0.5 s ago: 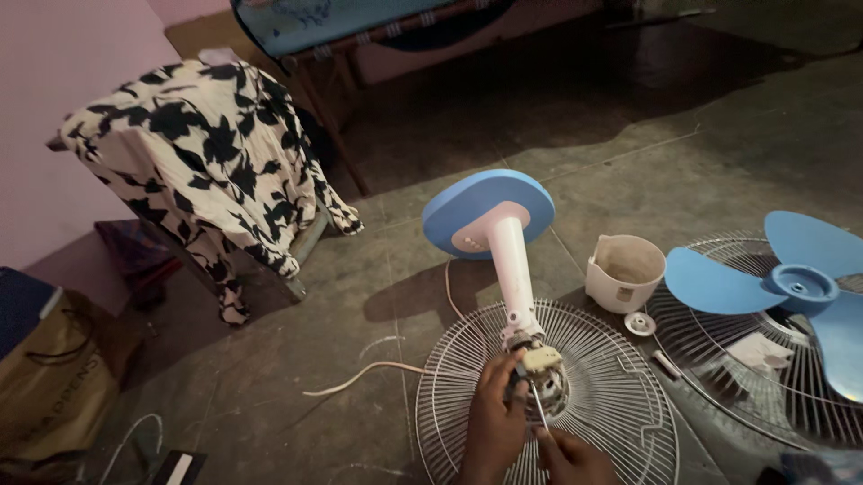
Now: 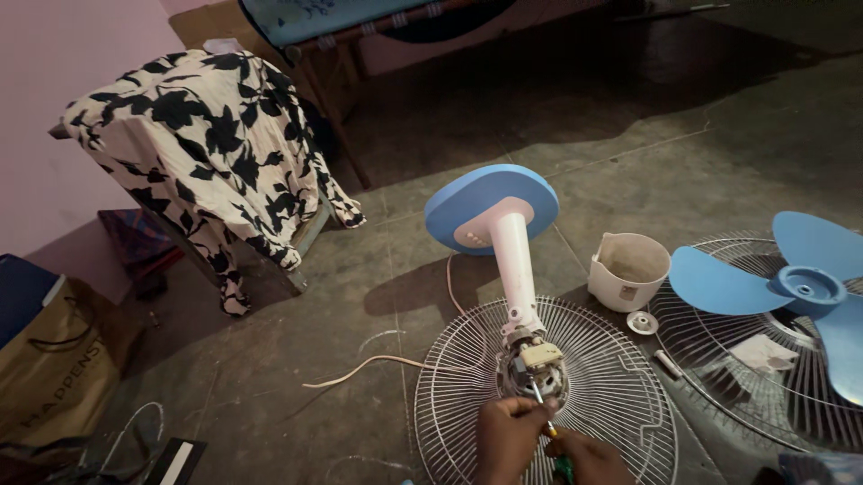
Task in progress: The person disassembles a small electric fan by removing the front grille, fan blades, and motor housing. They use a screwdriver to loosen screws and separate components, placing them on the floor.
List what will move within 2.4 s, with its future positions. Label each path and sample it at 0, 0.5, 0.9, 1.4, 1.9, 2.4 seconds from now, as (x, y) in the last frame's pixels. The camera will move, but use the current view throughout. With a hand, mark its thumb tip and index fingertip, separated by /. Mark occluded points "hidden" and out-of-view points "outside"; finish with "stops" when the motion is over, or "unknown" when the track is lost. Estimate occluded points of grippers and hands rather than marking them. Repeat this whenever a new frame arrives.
left hand: (553, 401)/(547, 416) (538, 391)/(552, 399) (514, 363)/(506, 352) (520, 346)/(520, 335) (522, 350)/(520, 341) (552, 391)/(540, 412)
right hand: (555, 454)/(551, 433) (570, 445)/(559, 467) (560, 432)/(554, 459) (572, 440)/(543, 441) (560, 442)/(569, 436) (567, 454)/(566, 435)

